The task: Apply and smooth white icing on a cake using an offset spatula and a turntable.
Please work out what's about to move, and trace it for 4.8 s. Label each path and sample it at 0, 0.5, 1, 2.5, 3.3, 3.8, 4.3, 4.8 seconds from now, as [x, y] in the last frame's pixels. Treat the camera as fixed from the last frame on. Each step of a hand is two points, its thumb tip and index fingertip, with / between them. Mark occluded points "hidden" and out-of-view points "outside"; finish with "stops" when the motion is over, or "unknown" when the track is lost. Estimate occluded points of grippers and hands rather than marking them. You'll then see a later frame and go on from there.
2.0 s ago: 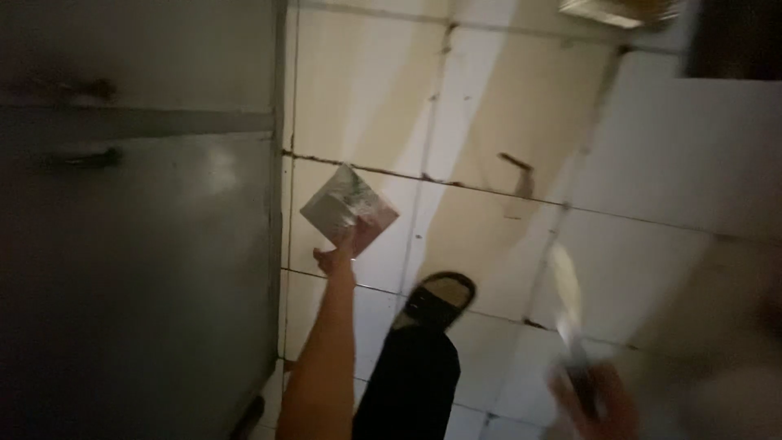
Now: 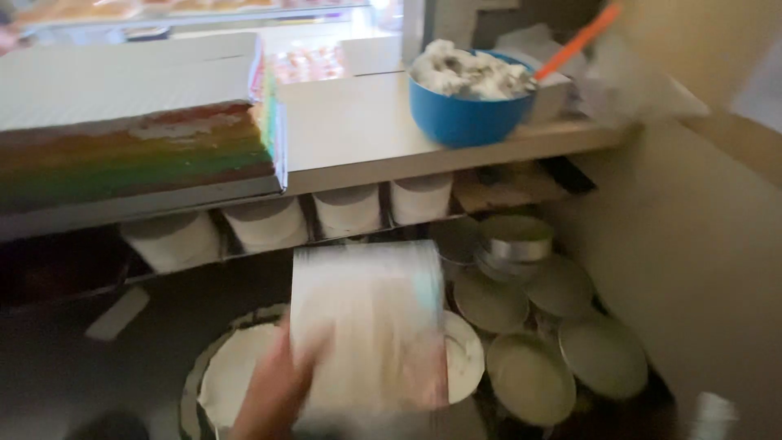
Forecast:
square silver cake board: [367, 328] [347, 153] hidden hidden hidden hidden hidden hidden
black-handled offset spatula: hidden hidden hidden [505, 364] [571, 416] [562, 364] [229, 360] [191, 390]
worn dark green turntable: [244, 379] [244, 379] [244, 379] [244, 379] [244, 379] [244, 379] [185, 418] [213, 401]
white iced cake on silver board: [242, 373] [242, 373] [242, 373] [242, 373] [242, 373] [242, 373] [207, 388] [225, 380]
brown-handled icing spatula: hidden [413, 286] [413, 286] [413, 286] [391, 305] [413, 297] stops
left hand: [331, 347]/[306, 315] [361, 163]/[331, 186] outside outside/[415, 433] [403, 306]/[402, 307] [391, 437]/outside outside/[267, 432] outside/[286, 428]

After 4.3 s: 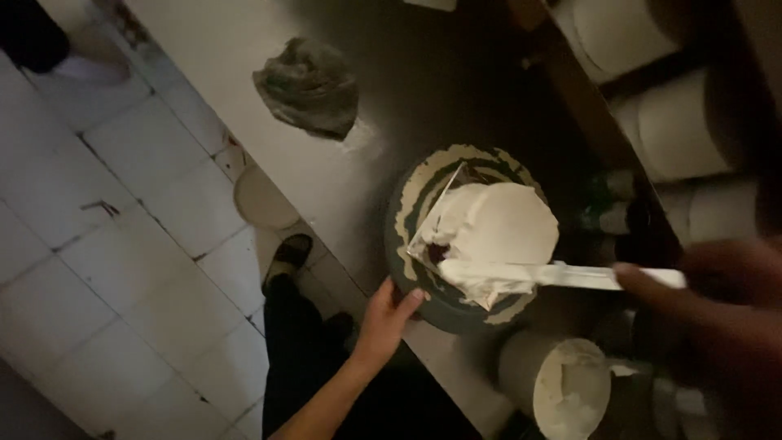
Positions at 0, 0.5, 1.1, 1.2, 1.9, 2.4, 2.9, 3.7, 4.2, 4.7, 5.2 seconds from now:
black-handled offset spatula: [580, 276] [481, 216] [466, 206] [470, 231] [471, 197] [474, 176] [478, 228] [484, 193] [475, 205] [488, 211] [647, 416]
worn dark green turntable: [467, 241] [462, 233] [461, 228] [460, 227] [463, 233] [461, 239] [459, 243] [463, 233] [464, 237] [469, 244] [423, 208]
white iced cake on silver board: [495, 236] [483, 229] [475, 220] [478, 220] [478, 226] [487, 231] [484, 231] [489, 227] [495, 230] [498, 236] [446, 202]
left hand: [419, 292]/[418, 273] [421, 296]/[424, 284] [421, 285]/[423, 269] [416, 277]/[418, 258] [441, 293]/[436, 288] [422, 271]/[422, 265] [412, 258]/[417, 257] [435, 292]/[438, 287] [420, 278]/[427, 280] [456, 331]/[462, 327] [447, 387]/[466, 357]
right hand: [593, 280]/[630, 307] [558, 245]/[507, 193] [533, 195]/[514, 178] [525, 213]/[533, 215] [539, 192]/[509, 166] [550, 188]/[513, 158] [545, 219]/[513, 197] [553, 196]/[525, 168] [528, 200]/[513, 182] [586, 244]/[521, 187] outside

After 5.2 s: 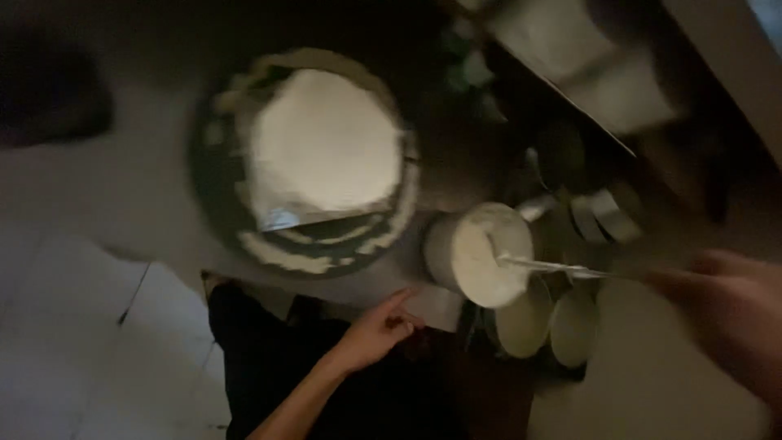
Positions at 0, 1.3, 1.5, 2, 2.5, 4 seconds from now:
black-handled offset spatula: [580, 271] [352, 147] [291, 137] [323, 174] [322, 181] [306, 114]
worn dark green turntable: [305, 165] [348, 168] [354, 166] [356, 169] [355, 169] [357, 163]
white iced cake on silver board: [328, 147] [374, 149] [381, 155] [385, 156] [381, 148] [386, 143]
left hand: [407, 329]/[415, 291] [334, 265]/[334, 246] [355, 270]/[364, 269] [355, 267]/[366, 271] [322, 251]/[330, 233] [350, 261]/[364, 258]
right hand: [667, 290]/[636, 275] [414, 143]/[387, 130] [347, 113]/[326, 85] [374, 147]/[350, 121] [352, 156]/[388, 140] [391, 104]/[312, 75]

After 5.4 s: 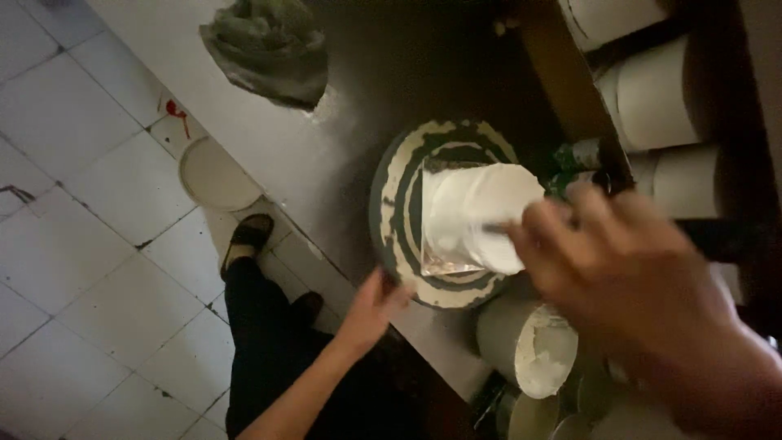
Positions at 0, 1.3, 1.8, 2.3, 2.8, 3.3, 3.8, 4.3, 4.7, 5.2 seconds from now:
black-handled offset spatula: [495, 229] [495, 240] [544, 202] [494, 212] [494, 187] [495, 191] [483, 240] [488, 250] [489, 254] [517, 290]
worn dark green turntable: [450, 214] [442, 198] [444, 211] [446, 216] [448, 216] [445, 216] [435, 210] [435, 205] [438, 204] [439, 197]
white iced cake on silver board: [481, 218] [475, 188] [478, 205] [477, 219] [482, 220] [478, 215] [476, 204] [476, 206] [473, 205] [470, 195]
left hand: [411, 288]/[411, 269] [373, 236]/[366, 213] [420, 311]/[424, 301] [415, 309]/[421, 297] [419, 310]/[418, 319] [423, 309]/[424, 307] [409, 296]/[413, 282] [403, 299]/[400, 287] [403, 294]/[400, 281] [386, 268]/[386, 236]
right hand: [571, 224]/[538, 207] [559, 248]/[552, 224] [616, 276]/[575, 194] [598, 201]/[519, 191] [593, 208]/[527, 162] [584, 199]/[535, 161] [562, 249]/[533, 214] [552, 268]/[532, 227] [555, 267]/[540, 235] [581, 328]/[573, 298]

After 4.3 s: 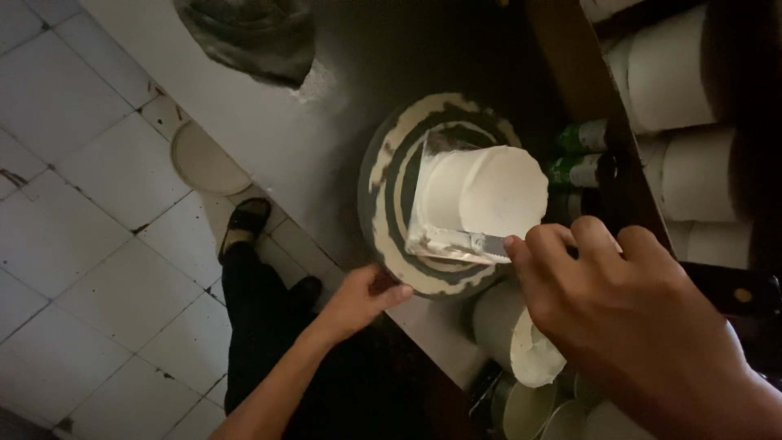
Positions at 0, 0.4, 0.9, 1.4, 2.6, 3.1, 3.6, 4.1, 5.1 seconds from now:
black-handled offset spatula: [489, 244] [490, 249] [521, 287] [541, 358] hidden [513, 264] [505, 265] [527, 300] [509, 298]
worn dark green turntable: [440, 196] [443, 195] [444, 188] [411, 169] [426, 188] [424, 194] [424, 194] [427, 182] [424, 169]
white iced cake on silver board: [483, 196] [479, 195] [477, 185] [423, 154] [417, 164] [414, 187] [407, 167] [415, 157] [419, 138]
left hand: [406, 294]/[404, 282] [406, 289]/[403, 275] [387, 263]/[387, 230] [414, 363]/[417, 333] [363, 236]/[359, 201] [422, 95]/[433, 83] [441, 112]/[436, 86] [364, 213]/[358, 204] [374, 290]/[370, 278]
right hand: [557, 264]/[536, 220] [561, 262]/[545, 228] [590, 326]/[581, 295] [531, 426]/[549, 396] [431, 361]/[428, 357] [459, 268]/[453, 272] [470, 280]/[461, 279] [517, 386]/[542, 351] [500, 387]/[520, 348]

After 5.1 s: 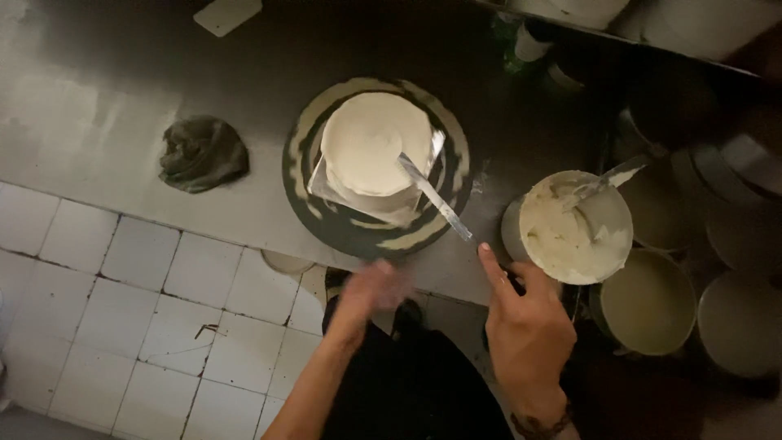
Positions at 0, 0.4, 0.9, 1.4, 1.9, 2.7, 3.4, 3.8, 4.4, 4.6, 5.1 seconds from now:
black-handled offset spatula: [450, 215] [448, 216] [444, 215] [442, 211] [441, 213] [440, 214] [435, 210] [431, 215] [429, 210] [445, 263] [631, 325]
worn dark green turntable: [378, 167] [379, 164] [381, 168] [383, 161] [381, 165] [383, 169] [383, 169] [385, 172] [391, 169] [397, 173] [357, 158]
white iced cake on silver board: [376, 147] [377, 147] [383, 146] [384, 143] [383, 147] [386, 147] [384, 151] [389, 154] [394, 150] [402, 153] [345, 135]
left hand: [383, 276]/[389, 269] [349, 248]/[360, 246] [391, 264]/[397, 276] [376, 258]/[378, 264] [361, 241]/[364, 237] [342, 245]/[354, 240] [317, 244]/[335, 237] [435, 320]/[445, 311] [430, 320]/[441, 313] [373, 280]/[376, 267] [355, 262]/[363, 243]
right hand: [508, 290]/[485, 247] [502, 291]/[481, 247] [495, 288]/[479, 246] [496, 286]/[476, 246] [488, 288]/[472, 244] [484, 288]/[470, 247] [478, 283]/[465, 245] [477, 290]/[459, 247] [471, 292]/[454, 246] [466, 313]/[460, 270] [659, 436]/[658, 376]

